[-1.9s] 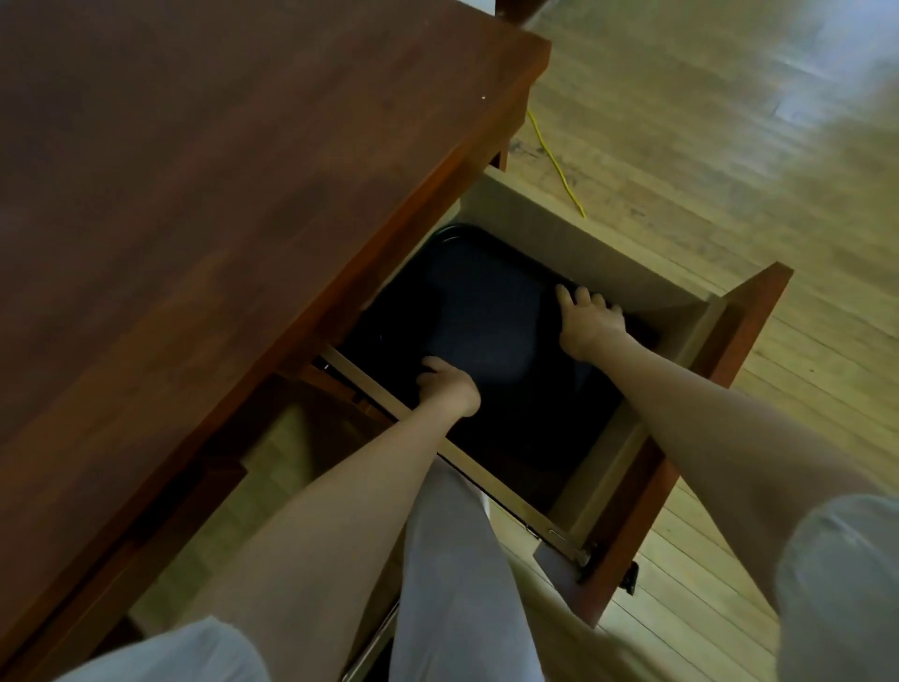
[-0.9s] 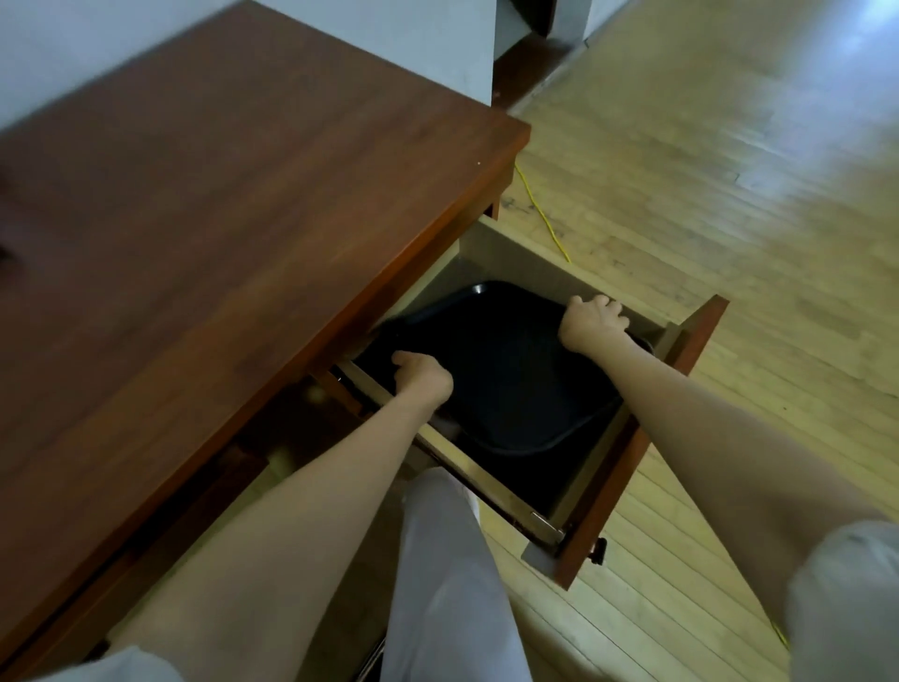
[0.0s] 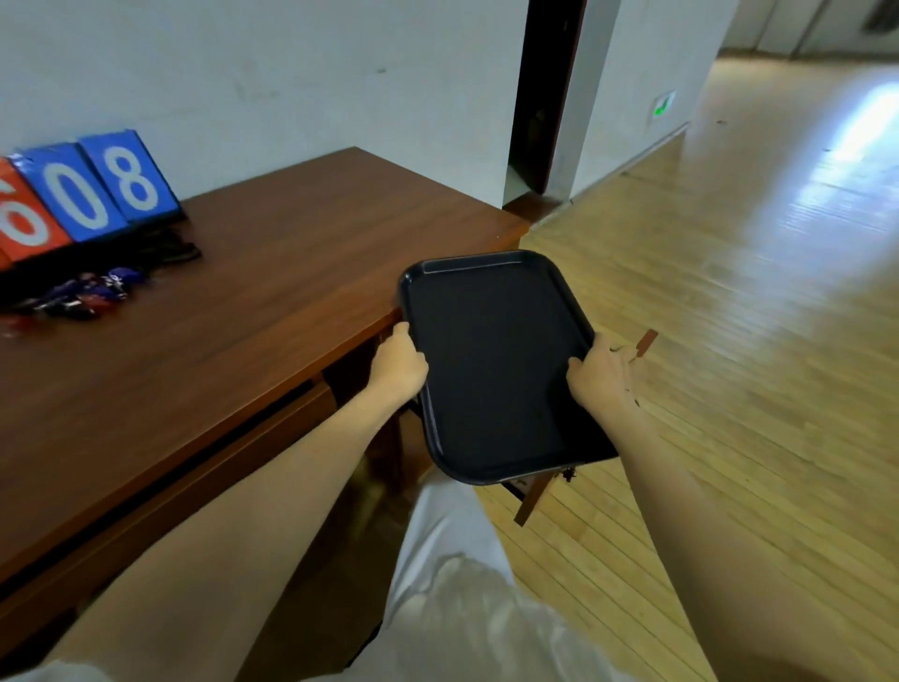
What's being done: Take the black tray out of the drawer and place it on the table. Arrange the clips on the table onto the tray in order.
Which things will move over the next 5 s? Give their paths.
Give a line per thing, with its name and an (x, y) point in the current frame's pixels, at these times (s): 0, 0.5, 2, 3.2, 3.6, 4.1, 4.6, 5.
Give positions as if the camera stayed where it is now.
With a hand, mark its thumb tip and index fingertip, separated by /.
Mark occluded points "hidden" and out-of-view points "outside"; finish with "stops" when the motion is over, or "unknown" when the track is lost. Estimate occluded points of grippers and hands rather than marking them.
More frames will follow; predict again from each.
black plastic tray: (503, 366) (323, 346) (139, 396) (143, 376) stops
left hand: (417, 351)/(406, 319) (224, 355)/(206, 322) (77, 421)/(49, 413) (38, 343)/(24, 338) (31, 312)/(17, 296) (2, 326)/(10, 322) (55, 304)/(43, 291) (51, 297)/(45, 281)
right hand: (580, 357)/(599, 343) (401, 331)/(419, 304) (195, 364)/(200, 338) (143, 296)/(136, 285) (73, 293)/(77, 279) (80, 308)/(79, 294) (82, 308)/(83, 287) (92, 306)/(89, 282)

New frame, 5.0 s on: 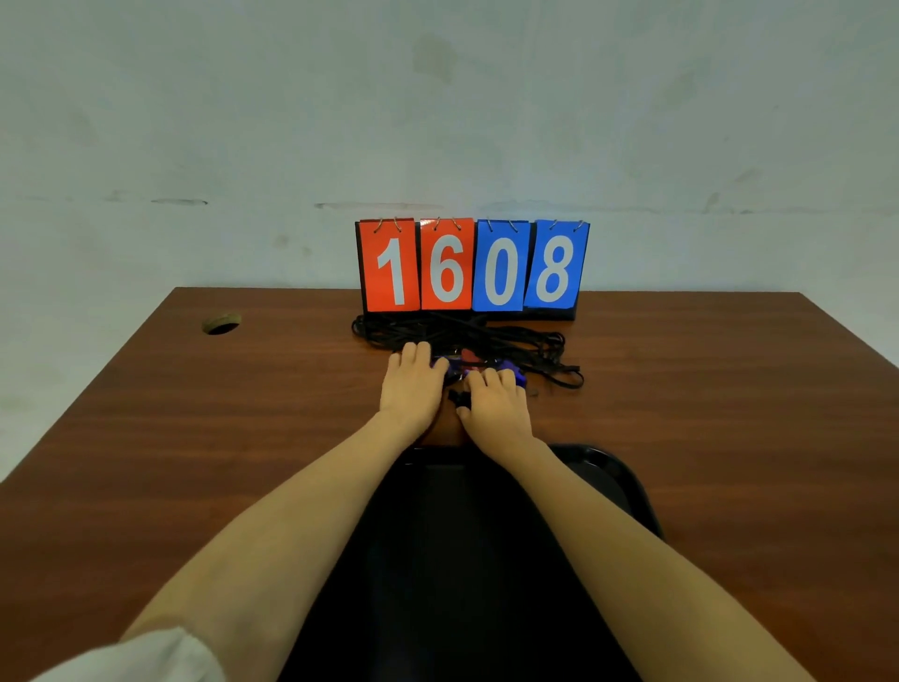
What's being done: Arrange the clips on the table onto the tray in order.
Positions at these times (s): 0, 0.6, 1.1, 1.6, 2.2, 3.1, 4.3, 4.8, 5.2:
black whistle: hidden (404, 452) (369, 538) (359, 509) (351, 498) hidden hidden (349, 501) (349, 501)
black whistle: (461, 398) (489, 429) (463, 499) (439, 499) (407, 488) (406, 486) hidden (391, 485) (391, 485)
black whistle: hidden (490, 376) (490, 376) (490, 376) (490, 376) (490, 376) (486, 371) (501, 381) (507, 400)
blue whistle: (441, 366) (441, 366) (441, 366) (441, 366) (441, 366) (441, 366) (451, 366) (442, 385) (440, 397)
left hand: (435, 374)/(438, 352) (416, 467)/(395, 439) (400, 552)/(369, 489) (363, 513)/(363, 472) (355, 500)/(359, 462) (357, 507)/(360, 457) (437, 370)/(444, 350) (438, 393)/(433, 362) (437, 402)/(455, 350)
right hand: (461, 402)/(470, 372) (484, 440)/(484, 407) (467, 519)/(446, 489) (424, 523)/(415, 481) (397, 508)/(383, 466) (390, 517)/(392, 454) (490, 375)/(489, 351) (498, 389)/(504, 364) (496, 415)/(503, 379)

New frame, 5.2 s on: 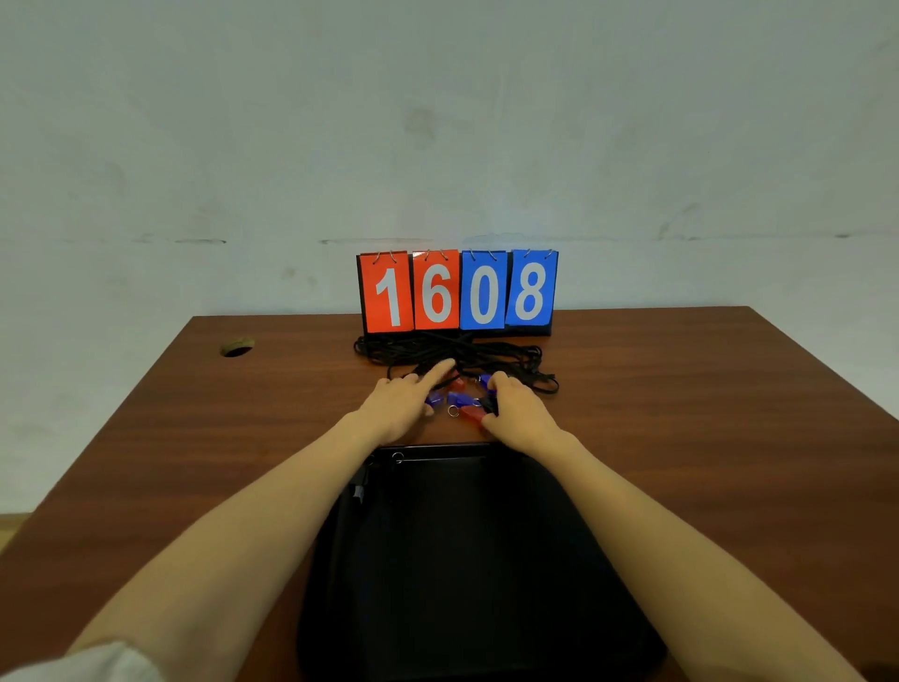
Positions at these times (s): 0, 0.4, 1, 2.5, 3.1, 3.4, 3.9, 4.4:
black whistle: (490, 402) (492, 421) (456, 473) (436, 492) (419, 484) (415, 481) stops
blue whistle: (433, 401) (419, 390) (401, 494) (452, 487) (446, 480) (442, 475) stops
left hand: (430, 405)/(445, 361) (421, 403)/(420, 383) (420, 506)/(414, 480) (462, 523)/(450, 456) (418, 487)/(422, 462) (413, 484)/(419, 463) (406, 464)/(415, 442) (445, 402)/(450, 385)
right hand: (481, 415)/(486, 384) (485, 430)/(487, 400) (441, 487)/(454, 454) (455, 495)/(457, 468) (442, 500)/(434, 454) (441, 495)/(430, 451) (470, 455)/(464, 422) (502, 392)/(496, 371)

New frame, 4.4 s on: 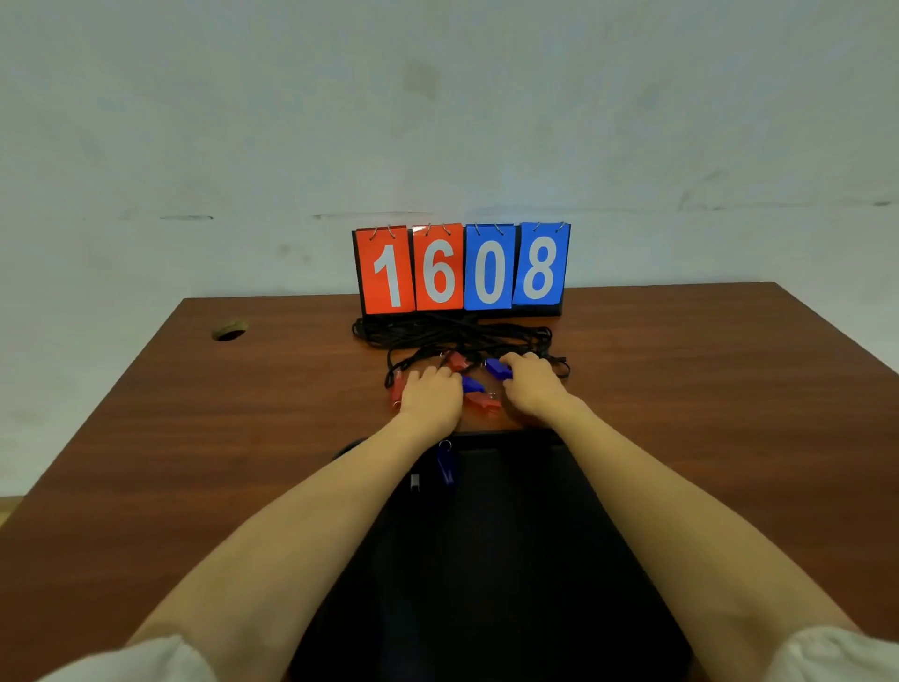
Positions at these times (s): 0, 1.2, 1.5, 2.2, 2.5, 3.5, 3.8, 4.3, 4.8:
blue whistle: (471, 385) (469, 345) (451, 359) (443, 464) hidden hidden (478, 441) (528, 463) (495, 457)
blue whistle: (499, 368) (531, 361) (523, 404) (476, 459) (476, 464) (468, 466) (470, 469) stops
left hand: (449, 389)/(454, 370) (481, 354)/(476, 332) (473, 363)/(454, 344) (432, 454)/(431, 422) (462, 468)/(448, 428) (444, 442)/(445, 416) (482, 455)/(466, 397) (457, 476)/(461, 441) (457, 479)/(469, 446)
right hand: (510, 379)/(503, 356) (527, 370)/(531, 347) (512, 403)/(519, 395) (462, 480)/(483, 439) (475, 489)/(467, 434) (473, 470)/(475, 426) (480, 495)/(483, 410) (532, 490)/(516, 439) (498, 482)/(485, 434)

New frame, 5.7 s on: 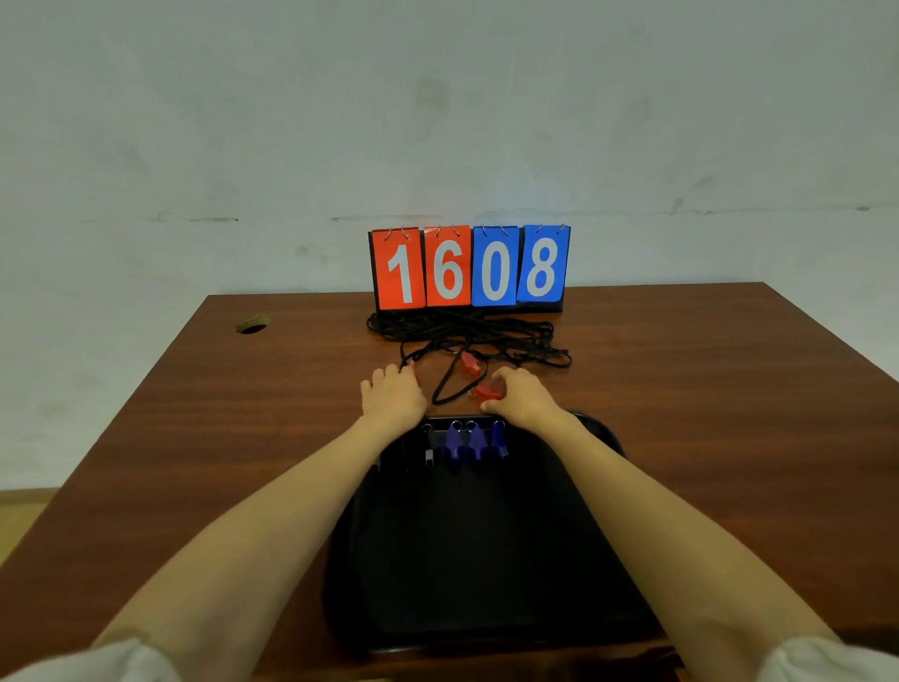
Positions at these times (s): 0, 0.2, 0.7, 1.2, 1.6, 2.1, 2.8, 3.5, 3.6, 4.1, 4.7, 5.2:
red whistle: (410, 366) (411, 364) (416, 375) (479, 421) (471, 443) (472, 447) (571, 429) (552, 437) stops
red whistle: (487, 394) (487, 391) (493, 386) (543, 423) (529, 437) stops
left hand: (417, 386)/(405, 371) (421, 372)/(400, 365) (413, 373)/(403, 369) (464, 429)/(485, 411) (485, 466)/(479, 440) (490, 468)/(481, 443) (521, 465)/(511, 415) (498, 456)/(511, 430) (496, 457)/(511, 430) (492, 454)/(509, 420) (432, 370)/(430, 361) (466, 348)/(456, 362)
right hand: (482, 404)/(493, 378) (487, 395)/(492, 383) (495, 390)/(502, 380) (543, 431)/(553, 427) (519, 446)/(535, 437) (523, 427)/(540, 430) (556, 433)/(574, 425) (542, 425)/(556, 437) (541, 425)/(556, 435) (552, 419)/(559, 424) (476, 361)/(476, 351) (470, 365)/(476, 359)

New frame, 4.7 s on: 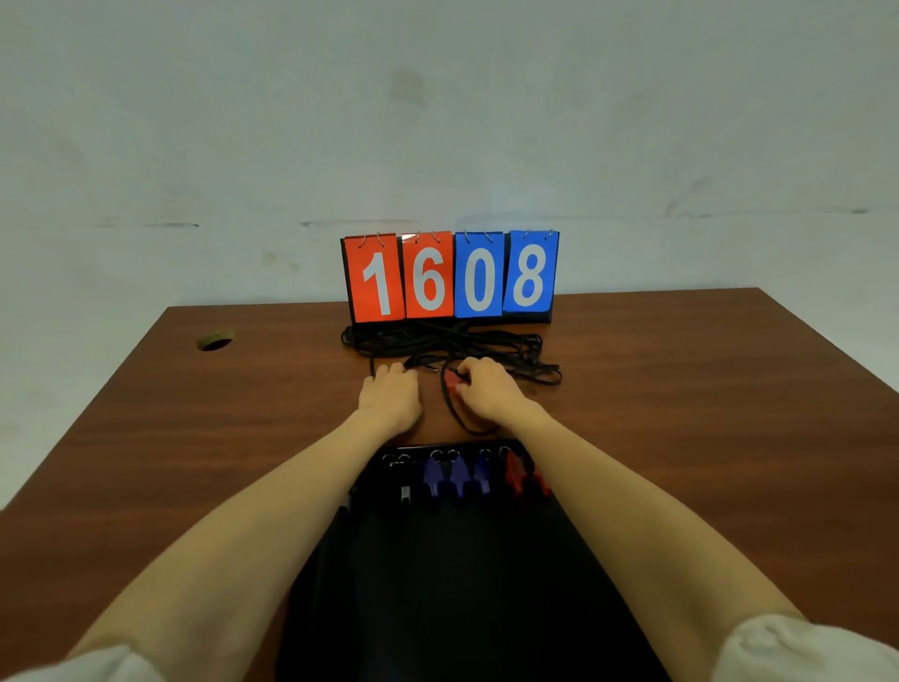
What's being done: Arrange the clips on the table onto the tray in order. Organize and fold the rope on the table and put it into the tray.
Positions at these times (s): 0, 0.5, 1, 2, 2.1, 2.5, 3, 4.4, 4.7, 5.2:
red whistle: (452, 381) (455, 383) (502, 395) (572, 469) stops
black lanyard cord: hidden hidden hidden (505, 380) (505, 380) (505, 380) (484, 373) (494, 96) (480, 259) (480, 533)
left hand: (411, 392)/(408, 381) (449, 366)/(438, 381) (490, 398)/(498, 365) (531, 498)/(551, 461) (529, 501)/(552, 461) (507, 479)/(531, 439) (449, 379)/(460, 360) (405, 201)/(415, 219) (347, 268)/(348, 280) (327, 528)/(323, 546)
right hand: (458, 381)/(459, 369) (452, 384)/(460, 378) (500, 408)/(503, 391) (566, 485)/(568, 451) (565, 486)/(569, 451) (559, 468)/(562, 436) (510, 383)/(521, 388) (651, 34)/(641, 33) (647, 235)/(631, 239) (636, 510)/(634, 531)

